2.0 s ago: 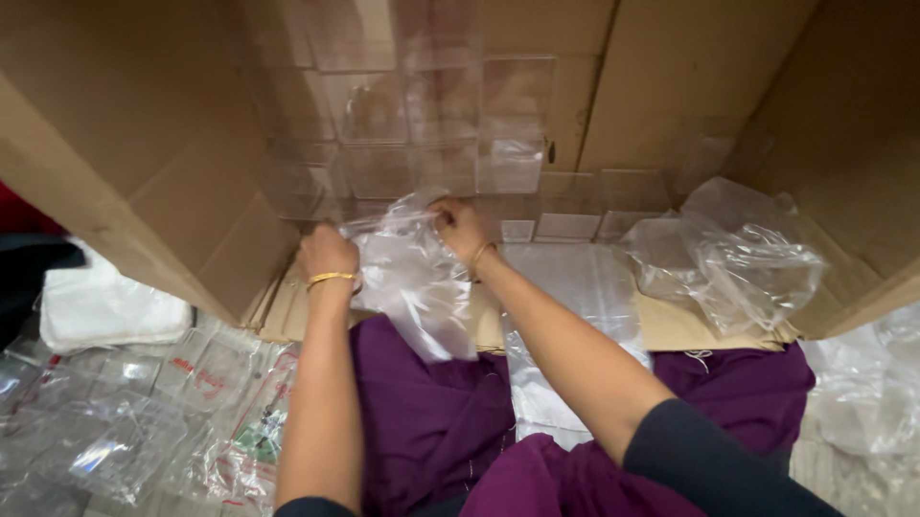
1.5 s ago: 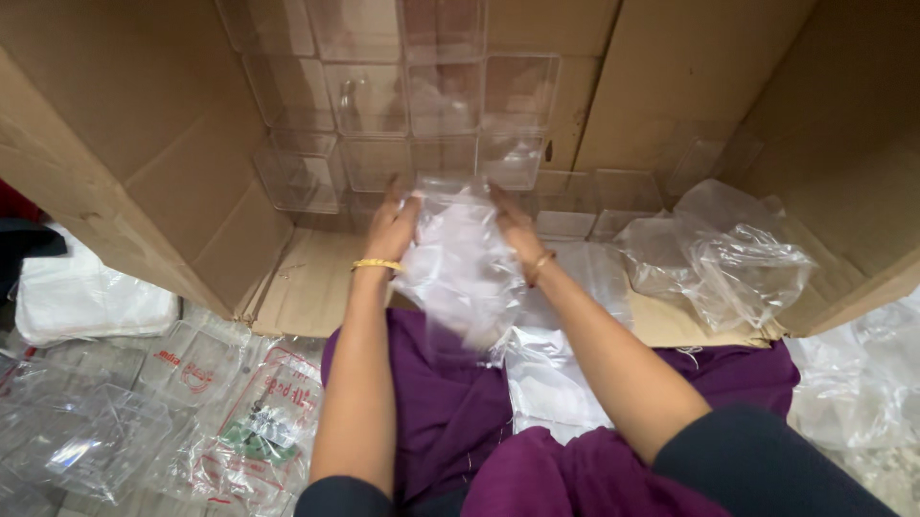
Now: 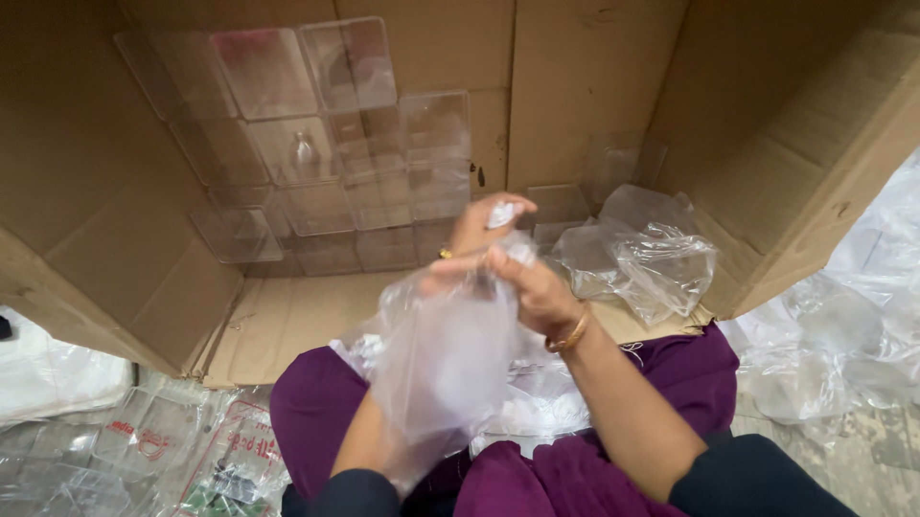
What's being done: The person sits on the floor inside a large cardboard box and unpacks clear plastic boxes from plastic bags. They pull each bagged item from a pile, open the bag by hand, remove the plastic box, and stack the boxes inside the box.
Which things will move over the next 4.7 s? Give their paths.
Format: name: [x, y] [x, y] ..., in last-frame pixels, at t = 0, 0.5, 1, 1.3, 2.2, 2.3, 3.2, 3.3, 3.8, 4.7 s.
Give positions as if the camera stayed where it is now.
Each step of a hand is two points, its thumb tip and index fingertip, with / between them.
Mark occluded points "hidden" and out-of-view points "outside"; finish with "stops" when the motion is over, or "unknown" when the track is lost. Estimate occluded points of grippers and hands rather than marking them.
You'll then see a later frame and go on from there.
bunch of thin clear plastic bags: [482, 337] [519, 253] [453, 225] [503, 250] [502, 267] [496, 270] [389, 207] [392, 207] [483, 233] [495, 308]
clear plastic box: [448, 352] [636, 186] [646, 184] stops
clear plastic box: [434, 126] [434, 126] [434, 126] [434, 126] [434, 126] [434, 126] [441, 138] [442, 139] [504, 203] [643, 135]
left hand: [513, 220]/[522, 215] [467, 169]/[494, 180] [396, 143]/[420, 161] [468, 157]/[499, 182] [479, 197]/[477, 216] [464, 191]/[470, 215] [388, 133]/[402, 96] [394, 130]/[401, 98] [448, 164]/[449, 148] [546, 242]/[535, 225]
right hand: [493, 253]/[444, 269] [718, 195]/[704, 177] [676, 187]/[711, 189] [509, 216]/[519, 168] [521, 202]/[510, 193] [529, 191]/[512, 198] [487, 115]/[465, 85] [484, 125]/[467, 101] [538, 167]/[513, 172] [695, 133]/[685, 174]

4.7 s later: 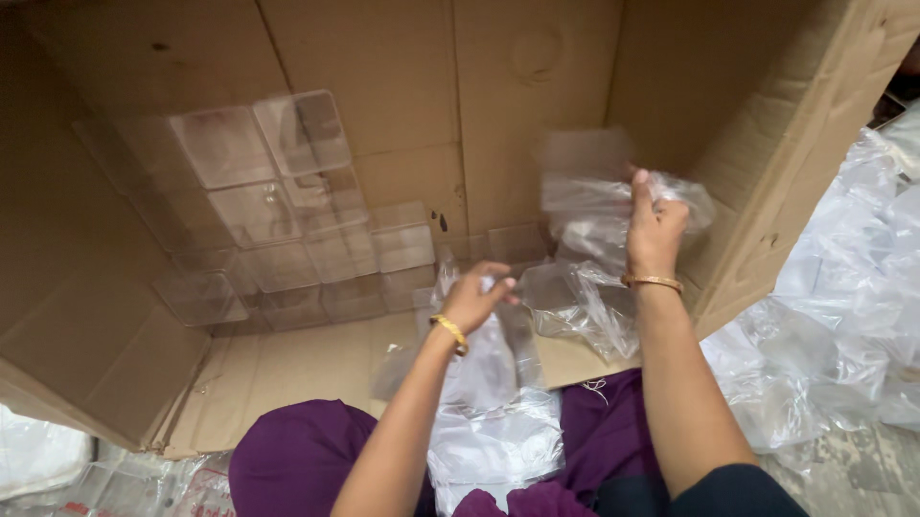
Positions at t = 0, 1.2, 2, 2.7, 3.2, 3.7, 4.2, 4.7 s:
bunch of thin clear plastic bags: [467, 352] [489, 278] [499, 310] [473, 346] [470, 341] [416, 350] [360, 345] [331, 369]
clear plastic box: [597, 230] [595, 230] [636, 338] [884, 512] [791, 387] [789, 359] hidden hidden
clear plastic box: [592, 180] [581, 182] [630, 235] [831, 413] [816, 353] [813, 325] hidden hidden
bunch of bagged clear plastic boxes: [582, 302] [581, 286] [628, 381] outside [755, 400] [753, 358] hidden hidden
clear plastic box: hidden hidden hidden hidden hidden [510, 253] [524, 261] [534, 271]
left hand: [512, 283]/[502, 267] [591, 260]/[610, 246] [496, 237]/[504, 228] [438, 309]/[442, 307] [436, 309]/[437, 307] [375, 310]/[374, 298] [370, 305]/[370, 292] [299, 338]/[289, 340]
right hand: [640, 176]/[637, 212] [593, 279]/[597, 254] [703, 327]/[694, 290] outside [827, 420]/[851, 412] [862, 355]/[879, 350] [523, 277]/[514, 233] [547, 300]/[546, 264]

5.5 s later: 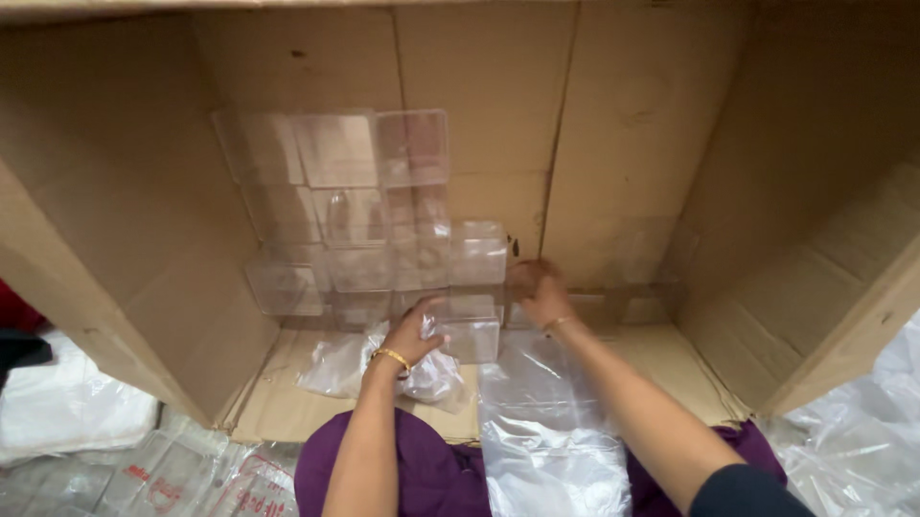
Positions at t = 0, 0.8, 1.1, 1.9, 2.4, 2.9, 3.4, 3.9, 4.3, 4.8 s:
bunch of thin clear plastic bags: [381, 368] [383, 368] [383, 364] [433, 370] [436, 379] [431, 382] [445, 376] [383, 379] [388, 376] [380, 378]
clear plastic box: [529, 294] [546, 288] [559, 281] [440, 291] [453, 317] [452, 323] [471, 321] [476, 273] stops
left hand: [448, 341]/[440, 295] [454, 346]/[444, 295] [459, 330]/[443, 287] [364, 295]/[442, 298] [403, 320]/[439, 287] [409, 327]/[442, 287] [430, 319]/[464, 314] [451, 329]/[434, 291] [458, 326]/[447, 293] [455, 335]/[445, 295]
right hand: [511, 291]/[511, 269] [531, 313]/[523, 275] [554, 307]/[562, 260] [467, 308]/[472, 259] [457, 371]/[475, 260] [456, 383]/[471, 275] [462, 372]/[499, 272] [472, 287]/[522, 246] [585, 326]/[585, 308] [659, 263]/[667, 242]

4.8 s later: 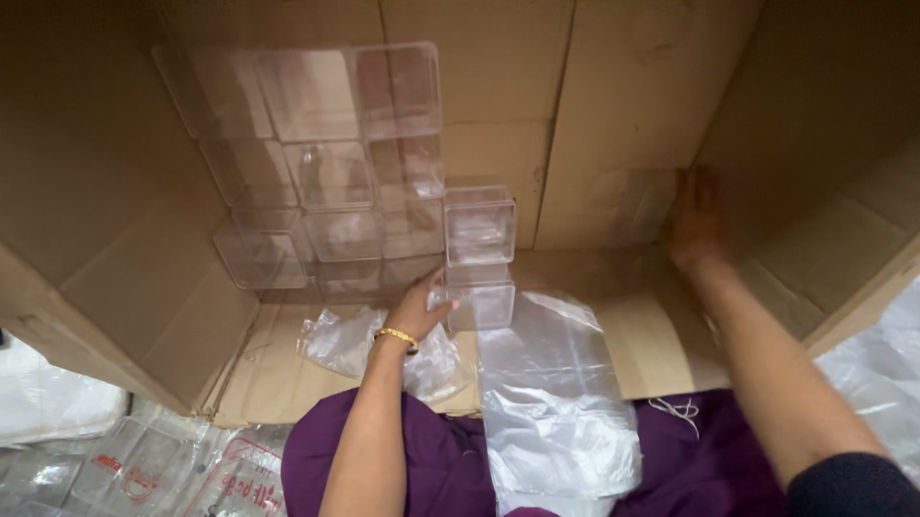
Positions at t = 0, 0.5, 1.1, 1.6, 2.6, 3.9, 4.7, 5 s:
bunch of thin clear plastic bags: [377, 352] [383, 353] [382, 351] [380, 350] [356, 349] [365, 352] [374, 346] [376, 348]
clear plastic box: [654, 205] [629, 194] [481, 259] stops
clear plastic box: [640, 266] [640, 266] [633, 265] [629, 264] [493, 323] [491, 327] stops
left hand: [455, 304]/[442, 263] [457, 309]/[442, 262] [462, 304]/[447, 258] [459, 310]/[447, 271] [452, 362]/[448, 318] [452, 340]/[443, 327] [460, 341]/[464, 312] [459, 347]/[463, 316]
right hand: [667, 223]/[675, 201] [635, 208]/[643, 156] [585, 231]/[583, 201] [636, 301]/[635, 268] [510, 322]/[512, 289] [523, 348]/[538, 307] [515, 342]/[532, 313] [512, 343]/[531, 317]

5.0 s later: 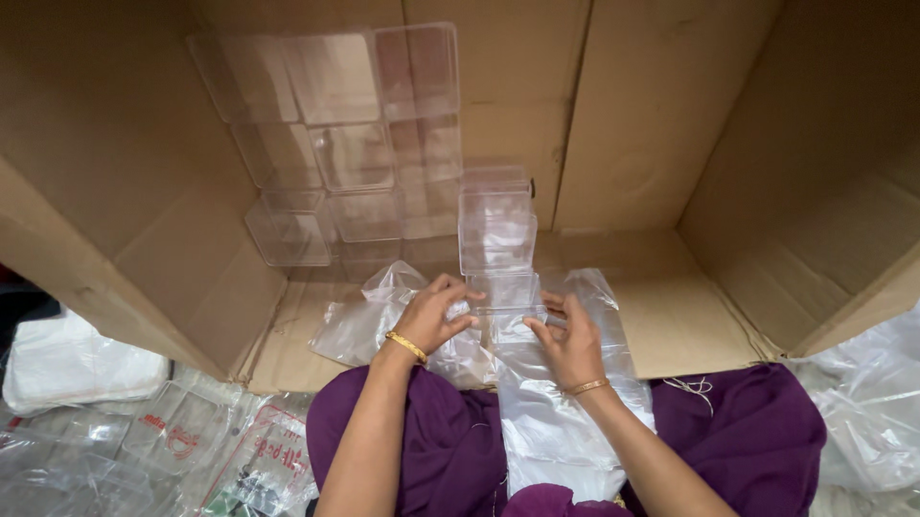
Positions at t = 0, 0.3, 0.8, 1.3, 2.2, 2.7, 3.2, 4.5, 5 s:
bunch of thin clear plastic bags: [395, 323] [394, 323] [394, 320] [454, 347] [436, 344] [445, 347] [414, 324] [417, 320] [414, 317]
clear plastic box: [506, 309] [508, 306] [508, 306] [496, 318] [480, 316] [469, 313] [491, 306] [509, 315] [509, 311]
clear square plastic lid: hidden hidden hidden hidden hidden hidden hidden [594, 257] [630, 257]
left hand: [475, 324]/[480, 294] [474, 328]/[482, 301] [472, 318]/[478, 298] [452, 291]/[489, 285] [455, 289]/[475, 273] [453, 292]/[468, 278] [490, 327]/[471, 293] [484, 314]/[472, 280] [478, 306]/[466, 283]
right hand: [526, 322]/[546, 297] [526, 330]/[533, 290] [522, 329]/[525, 282] [527, 322]/[520, 277] [486, 365]/[499, 253] [474, 369]/[486, 259] [496, 355]/[504, 263] [604, 274]/[604, 250] [632, 260]/[651, 246]

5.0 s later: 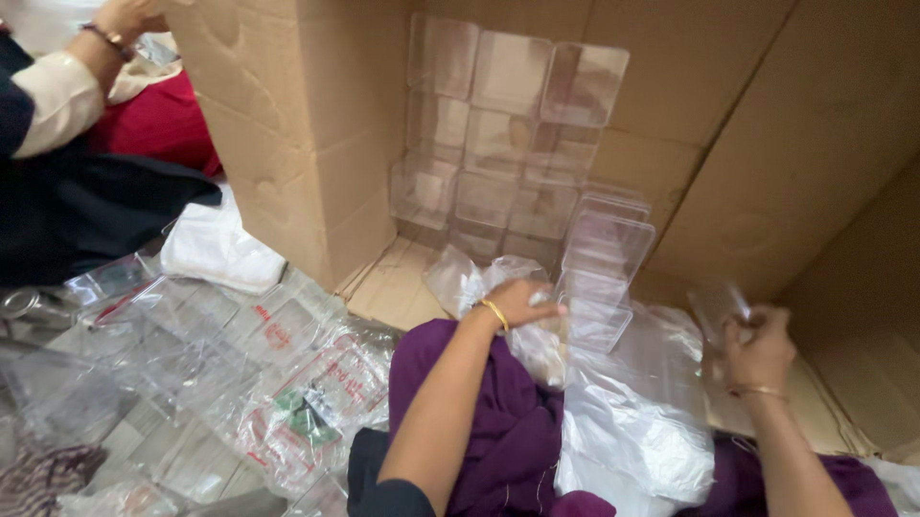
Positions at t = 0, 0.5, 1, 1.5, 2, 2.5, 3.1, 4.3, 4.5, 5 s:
bunch of thin clear plastic bags: [496, 304] [327, 316] [156, 380] outside [202, 414] [313, 354] [494, 341] [481, 351] stops
clear square plastic lid: [722, 316] [492, 323] [442, 341] [447, 333] [461, 331] [490, 340] [600, 274] [590, 274] [586, 274] [582, 280]
clear plastic box without lid: hidden hidden hidden hidden [325, 335] [362, 244] [541, 256] [557, 272] stops
left hand: [561, 311]/[551, 291] [326, 288]/[317, 275] [148, 353]/[127, 344] [121, 345]/[102, 334] [319, 357]/[314, 341] [325, 240]/[317, 222] [534, 249]/[535, 242] [535, 248]/[571, 252] [534, 249]/[568, 253] [536, 259]/[568, 263]
right hand: [724, 319]/[748, 312] [511, 292]/[493, 272] [406, 381]/[405, 315] [395, 367]/[389, 322] [442, 336]/[447, 299] [496, 391]/[471, 319] [575, 308]/[612, 226] [576, 326]/[602, 222] [574, 328]/[597, 223] [567, 338]/[593, 231]

